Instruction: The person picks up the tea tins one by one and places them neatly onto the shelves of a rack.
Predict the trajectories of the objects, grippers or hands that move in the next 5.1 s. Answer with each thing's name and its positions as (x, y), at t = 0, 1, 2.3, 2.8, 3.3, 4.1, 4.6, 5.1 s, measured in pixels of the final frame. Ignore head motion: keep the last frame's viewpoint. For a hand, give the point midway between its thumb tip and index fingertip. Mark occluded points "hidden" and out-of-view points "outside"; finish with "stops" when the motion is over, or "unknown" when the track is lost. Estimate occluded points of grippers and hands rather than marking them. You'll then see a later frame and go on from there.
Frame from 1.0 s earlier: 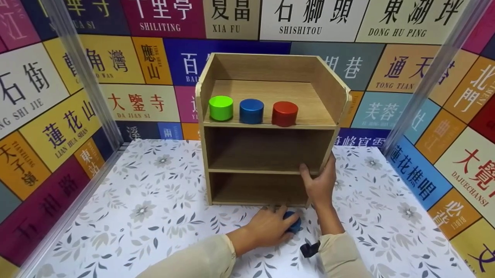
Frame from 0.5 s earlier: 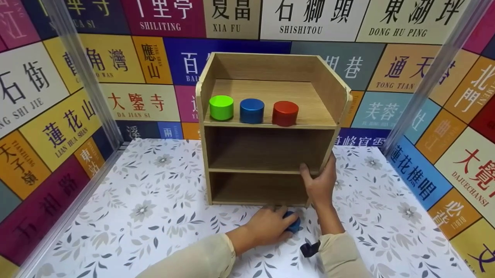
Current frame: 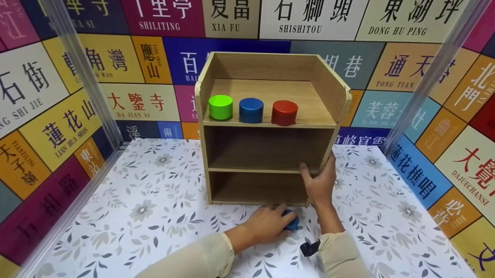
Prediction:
light blue round tea tin: (290, 221) (287, 212) (297, 189) (308, 181) (313, 165) (315, 140) (318, 131) (318, 119)
left hand: (299, 218) (295, 207) (306, 187) (318, 179) (322, 163) (324, 138) (327, 127) (328, 117)

